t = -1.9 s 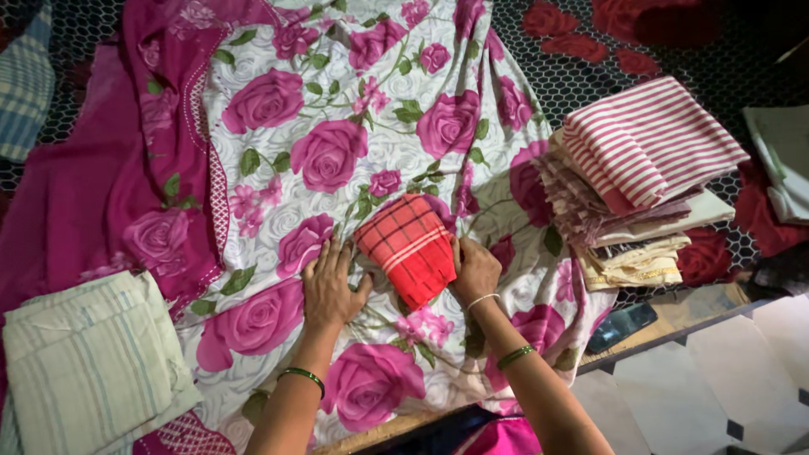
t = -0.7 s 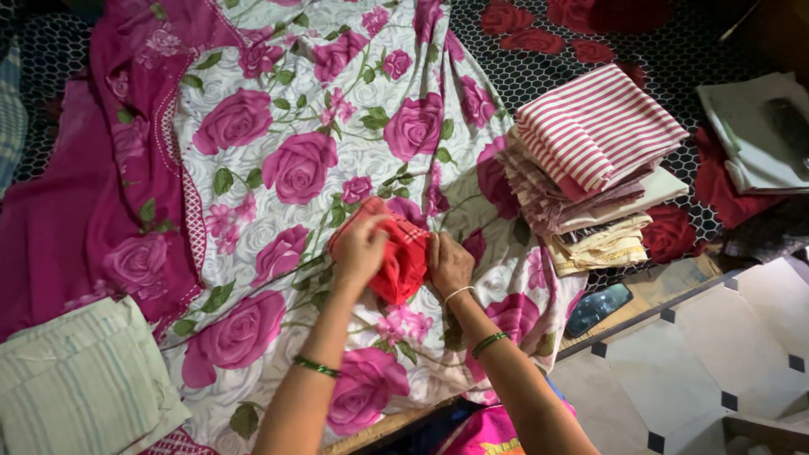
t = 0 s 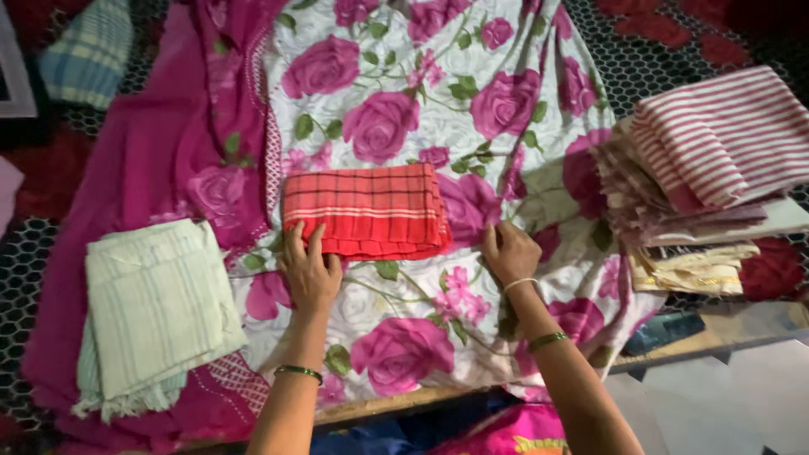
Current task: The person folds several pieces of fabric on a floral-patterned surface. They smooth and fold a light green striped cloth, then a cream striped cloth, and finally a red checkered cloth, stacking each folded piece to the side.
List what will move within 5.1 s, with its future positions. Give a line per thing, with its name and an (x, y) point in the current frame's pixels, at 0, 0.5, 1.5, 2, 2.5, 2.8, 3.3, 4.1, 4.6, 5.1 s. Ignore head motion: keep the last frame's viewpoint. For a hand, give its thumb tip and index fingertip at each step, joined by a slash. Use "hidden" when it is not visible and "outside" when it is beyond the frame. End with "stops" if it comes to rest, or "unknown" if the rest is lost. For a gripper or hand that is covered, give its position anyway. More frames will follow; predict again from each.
red checkered cloth: (367, 211) (362, 211) (512, 183) (347, 163) (429, 140) (384, 122) (371, 121) (385, 183) stops
left hand: (332, 250)/(322, 223) (338, 248)/(318, 222) (471, 22)/outside outside (28, 36)/(38, 33) (57, 51)/(65, 47) (130, 199)/(130, 188) (251, 291)/(261, 268) (325, 237)/(309, 213) (276, 246)/(245, 225)
right hand: (488, 223)/(499, 233) (425, 214)/(438, 218) (530, 35)/(567, 7) (601, 163)/(599, 153) (684, 14)/(676, 6) outside (631, 158)/(611, 150) (550, 246)/(530, 221) (471, 230)/(484, 202) (513, 228)/(543, 201)

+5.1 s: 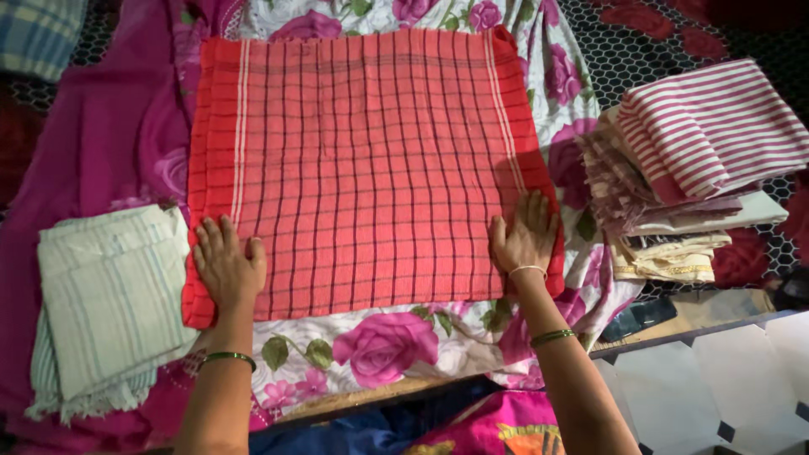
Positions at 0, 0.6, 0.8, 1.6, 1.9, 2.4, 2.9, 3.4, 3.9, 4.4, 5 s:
left hand: (254, 237)/(221, 214) (256, 234)/(222, 211) (256, 234)/(221, 210) (255, 233)/(221, 210) (255, 233)/(221, 210) (255, 237)/(221, 213) (251, 242)/(215, 216) (256, 243)/(220, 214) (242, 244)/(206, 213) stops
right hand: (498, 217)/(528, 191) (500, 215)/(527, 192) (502, 215)/(527, 193) (502, 214)/(526, 192) (502, 216)/(525, 194) (353, 231)/(347, 199) (253, 201)/(237, 171) (242, 122)/(242, 87) (422, 70)/(432, 51) (458, 92)/(482, 68) (477, 198)/(515, 173)

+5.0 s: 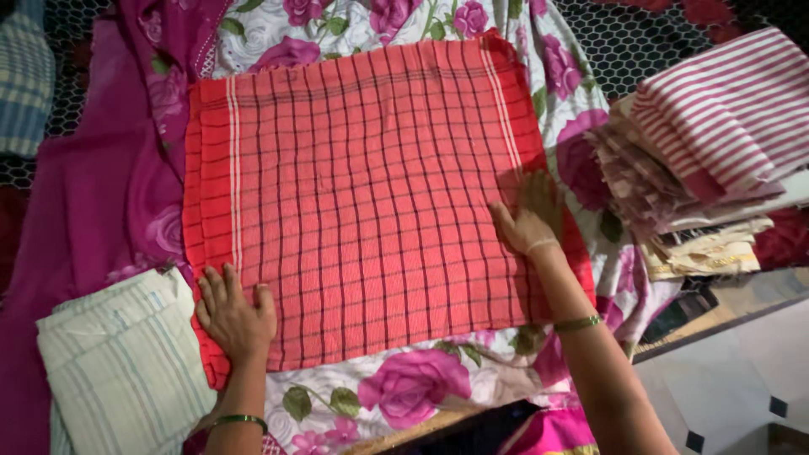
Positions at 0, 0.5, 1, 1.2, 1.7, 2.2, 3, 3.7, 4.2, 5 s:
red checkered cloth: (373, 196) (373, 196) (373, 196) (373, 196) (373, 196) (373, 196) (413, 208) (451, 291) (415, 227) (404, 217)
left hand: (260, 284)/(224, 263) (261, 281)/(225, 261) (273, 290)/(229, 263) (251, 302)/(214, 277) (341, 287)/(324, 258) (292, 301)/(249, 275) (205, 365)/(220, 338) outside/(247, 453) (214, 251)/(211, 242) (370, 257)/(337, 227)
right hand: (493, 202)/(528, 171) (516, 236)/(536, 212) (519, 231)/(531, 209) (520, 231)/(532, 207) (522, 229)/(534, 207) (520, 227)/(531, 206) (547, 301)/(538, 276) (661, 323)/(649, 313) (573, 165)/(576, 153) (483, 225)/(489, 185)

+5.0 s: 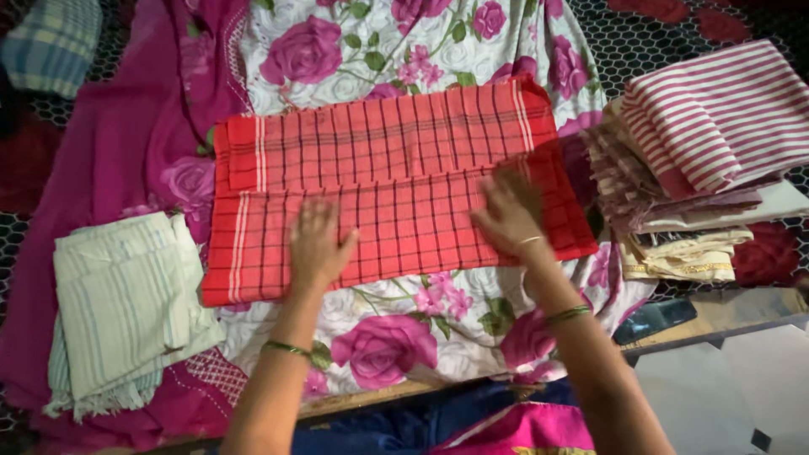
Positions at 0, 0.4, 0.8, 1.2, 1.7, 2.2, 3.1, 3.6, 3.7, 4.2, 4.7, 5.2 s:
red checkered cloth: (394, 190) (394, 190) (394, 190) (394, 190) (394, 190) (394, 190) (402, 192) (398, 213) (392, 225) (391, 229) (389, 229) (386, 234)
left hand: (357, 229)/(330, 197) (326, 231)/(290, 204) (326, 230)/(288, 203) (324, 229)/(288, 202) (322, 225)/(286, 198) (324, 224)/(288, 197) (320, 225)/(283, 196) (320, 226)/(287, 194) (319, 225)/(285, 195) (313, 216)/(293, 199) (312, 214)/(297, 200) (267, 217)/(255, 210)
right hand: (470, 211)/(482, 173) (504, 199)/(531, 169) (506, 198)/(535, 169) (506, 198)/(539, 170) (481, 237)/(484, 223) (432, 278)/(430, 262) (415, 124)/(408, 86) (425, 160)/(420, 156) (437, 222)/(420, 202) (477, 200)/(507, 170) (520, 212)/(537, 183) (435, 209)/(456, 172)

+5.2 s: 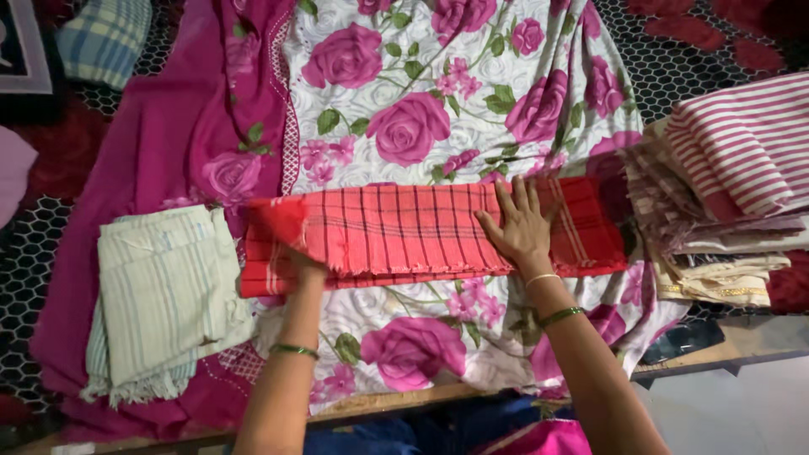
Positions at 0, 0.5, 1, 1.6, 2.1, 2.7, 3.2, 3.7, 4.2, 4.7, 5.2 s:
red checkered cloth: (430, 234) (432, 229) (432, 229) (432, 229) (432, 229) (432, 229) (432, 229) (432, 229) (432, 229) (438, 230) (447, 234)
left hand: (316, 208)/(301, 200) (349, 246)/(341, 213) (438, 232)/(423, 194) (328, 223)/(293, 197) (324, 220)/(286, 193) (325, 219)/(287, 193) (323, 214)/(286, 190) (329, 214)/(294, 189) (299, 231)/(240, 192) (284, 236)/(244, 228) (300, 212)/(281, 194)
right hand: (479, 212)/(500, 178) (478, 209)/(501, 176) (482, 210)/(505, 176) (540, 197)/(565, 168) (537, 193)/(563, 169) (351, 224)/(346, 194) (559, 195)/(581, 171) (501, 227)/(520, 201) (511, 230)/(524, 207) stops

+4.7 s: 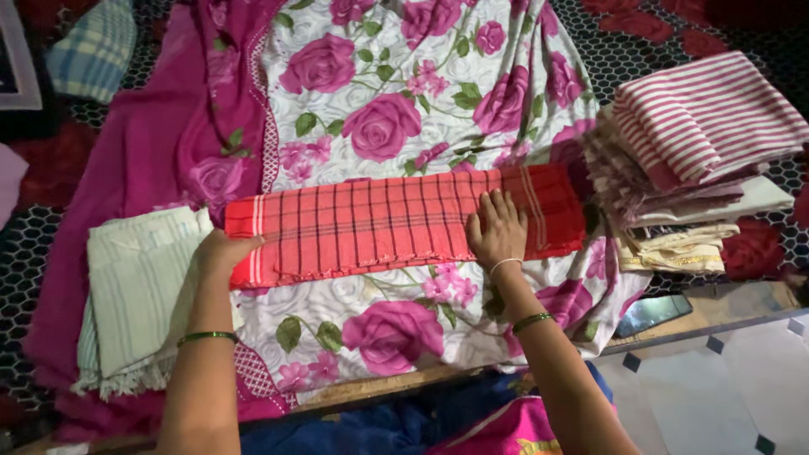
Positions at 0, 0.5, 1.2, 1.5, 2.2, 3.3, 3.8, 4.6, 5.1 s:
red checkered cloth: (407, 224) (410, 222) (453, 212) (454, 214) (454, 214) (454, 214) (454, 214) (450, 212) (460, 213)
left hand: (262, 241)/(225, 236) (272, 213)/(255, 198) (415, 232)/(396, 190) (415, 260)/(409, 211) (398, 239)/(414, 211) (348, 250)/(344, 224) (343, 250)/(336, 220) (353, 252)/(331, 212) (373, 258)/(339, 209)
right hand: (475, 216)/(486, 193) (473, 215)/(484, 193) (473, 214)/(485, 192) (473, 214)/(484, 192) (476, 211)/(488, 189) (372, 222)/(375, 199) (518, 197)/(534, 184) (396, 196)/(418, 172) (418, 205)/(443, 175)

